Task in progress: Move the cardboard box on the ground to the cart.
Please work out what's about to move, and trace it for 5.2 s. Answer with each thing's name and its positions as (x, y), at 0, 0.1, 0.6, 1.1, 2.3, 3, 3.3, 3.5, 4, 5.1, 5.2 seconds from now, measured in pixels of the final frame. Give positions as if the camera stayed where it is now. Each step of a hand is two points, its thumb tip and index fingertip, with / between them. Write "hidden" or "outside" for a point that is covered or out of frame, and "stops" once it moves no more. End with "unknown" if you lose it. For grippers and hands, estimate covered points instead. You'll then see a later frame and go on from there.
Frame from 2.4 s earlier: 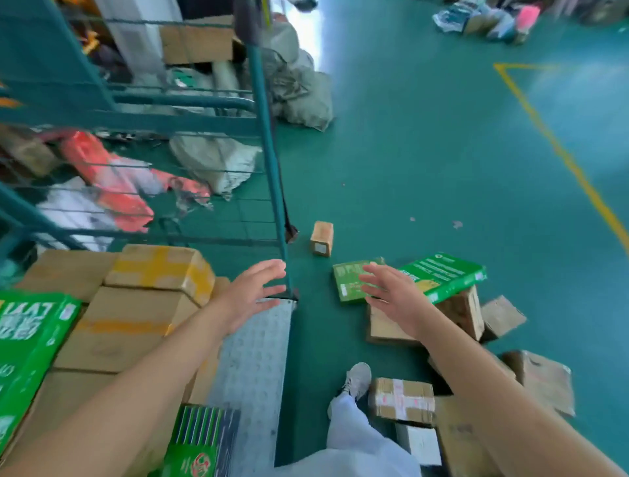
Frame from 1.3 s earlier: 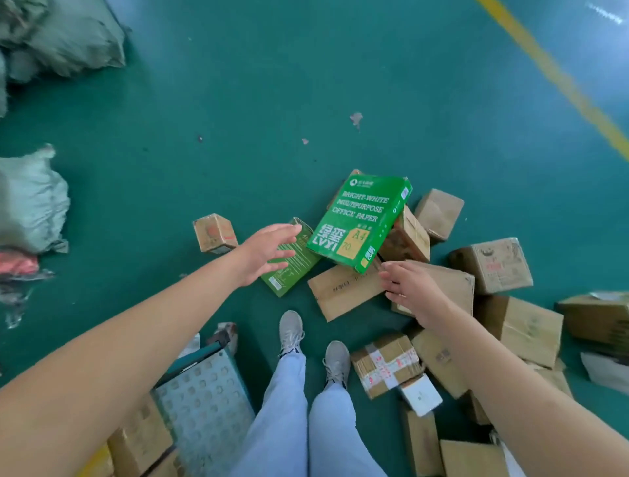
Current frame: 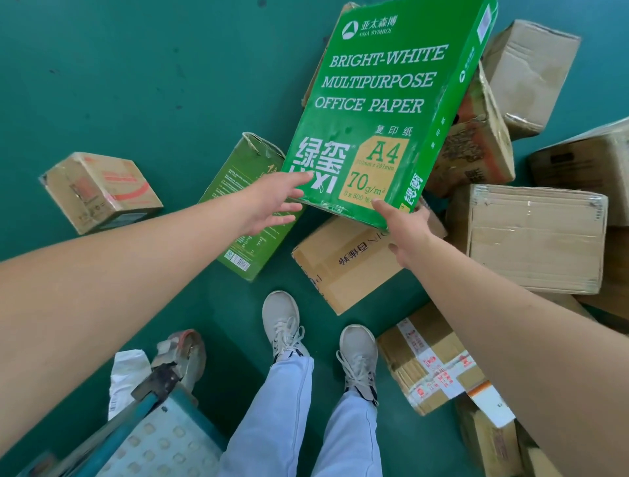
green A4 office paper box: (388, 110) (388, 111) (333, 115) hidden hidden hidden hidden hidden hidden outside outside
left hand: (312, 177)/(303, 180) (304, 178)/(295, 181) (220, 183)/(194, 206) unknown
right hand: (374, 200)/(411, 209) (371, 198)/(401, 205) (467, 232)/(449, 230) unknown

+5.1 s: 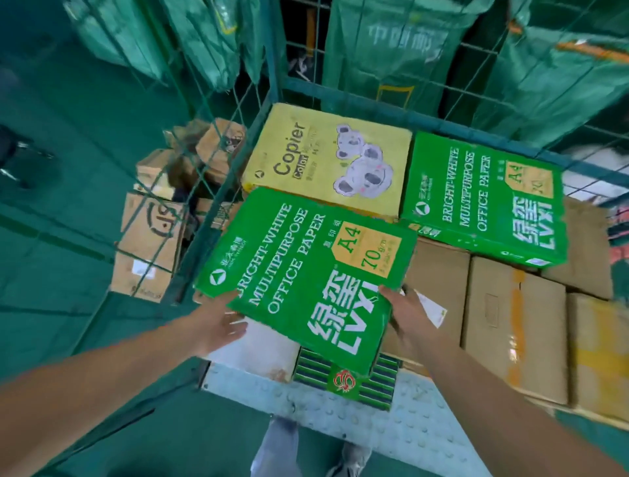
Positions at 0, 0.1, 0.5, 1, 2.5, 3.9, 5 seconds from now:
green A4 office paper box: (307, 275) (308, 273) (294, 257) (293, 257) hidden hidden hidden
left hand: (241, 292)/(236, 303) (245, 293)/(240, 306) (253, 288)/(252, 300) (280, 289)/(278, 302) unknown
right hand: (377, 289)/(388, 283) (377, 285)/(390, 282) (362, 269)/(385, 268) (357, 278)/(383, 268) unknown

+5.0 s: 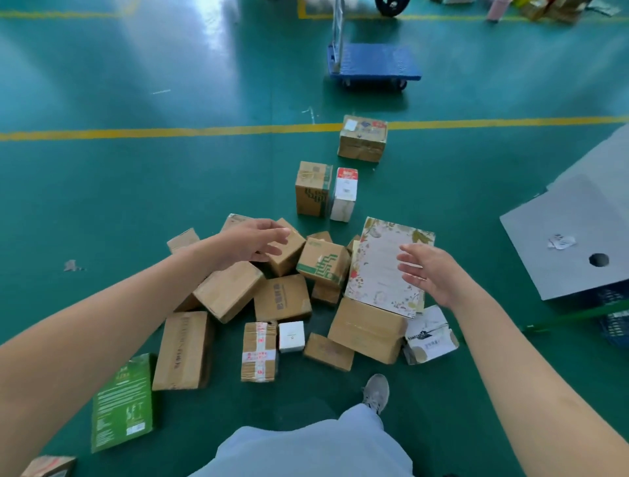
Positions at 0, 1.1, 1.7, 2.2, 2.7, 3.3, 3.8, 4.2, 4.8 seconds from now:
flat white floral box: (389, 266) (389, 266) (389, 264) (388, 264) (384, 242) (260, 226) (157, 306) outside outside
left hand: (289, 234)/(287, 236) (373, 263)/(366, 264) (361, 283)/(348, 285) (360, 274)/(349, 273) (353, 232)/(344, 235) (219, 251)/(211, 258) (156, 419)/(139, 438) outside outside
right hand: (404, 248)/(400, 252) (419, 284)/(417, 285) (408, 303)/(415, 307) (416, 284)/(418, 294) (424, 256)/(425, 270) (328, 224)/(334, 239) (257, 265)/(274, 273) (234, 396)/(256, 384) outside

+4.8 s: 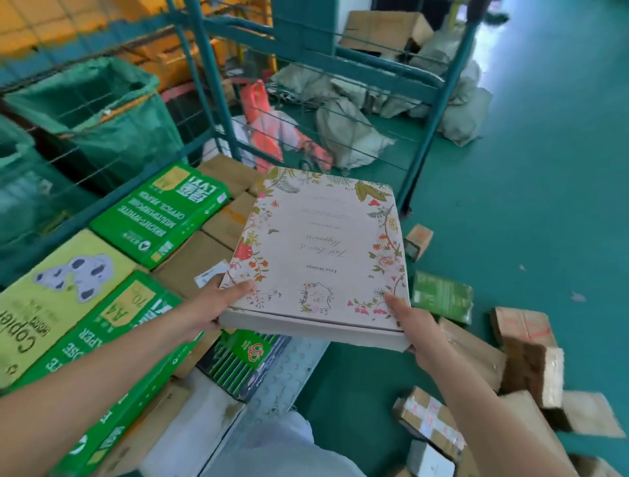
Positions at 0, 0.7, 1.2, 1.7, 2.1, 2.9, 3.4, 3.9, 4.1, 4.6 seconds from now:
flat white floral box: (317, 254) (198, 211) (174, 212) (208, 207) (247, 198) (228, 228) (228, 238) (226, 236) (226, 235) (218, 238)
left hand: (257, 282)/(229, 276) (147, 246)/(132, 266) (141, 262)/(119, 291) (197, 255)/(204, 273) (262, 222)/(272, 240) (238, 263)/(220, 279) (241, 273)/(236, 283) (235, 273)/(233, 277) (240, 274)/(238, 280) (230, 220)/(230, 224)
right hand: (384, 294)/(382, 313) (267, 213)/(274, 225) (243, 189)/(247, 201) (253, 155)/(254, 181) (254, 185)/(263, 181) (251, 191)/(255, 187) (261, 211)/(265, 205) (260, 215)/(260, 207) (261, 214)/(260, 207) (263, 196)/(261, 198)

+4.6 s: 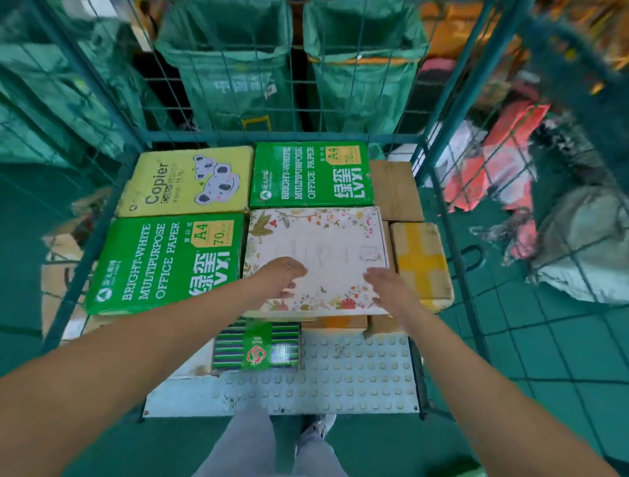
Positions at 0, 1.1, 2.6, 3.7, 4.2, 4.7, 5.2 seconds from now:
left hand: (306, 271)/(306, 272) (387, 362)/(388, 361) outside outside outside outside outside
right hand: (365, 277)/(367, 271) outside/(424, 476) outside outside outside outside outside

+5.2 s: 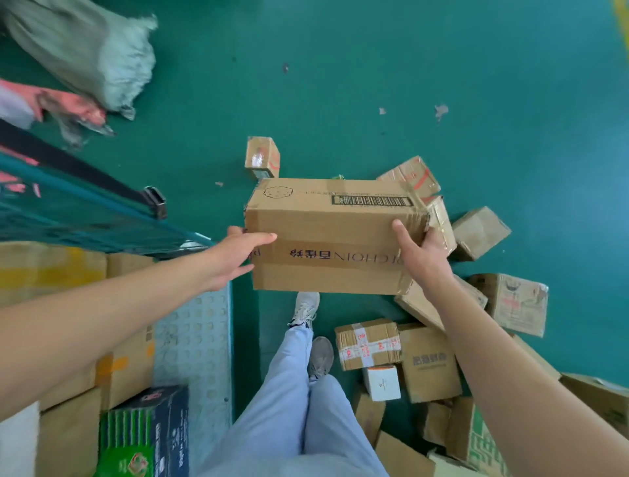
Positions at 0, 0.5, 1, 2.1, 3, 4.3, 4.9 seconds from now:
brown Pechoin cardboard box: (334, 238) (186, 338) outside outside outside outside outside
left hand: (278, 233)/(256, 232) (72, 336)/(91, 322) outside outside outside outside outside
right hand: (399, 215)/(421, 225) (254, 251)/(305, 235) outside/(46, 290) outside outside outside outside

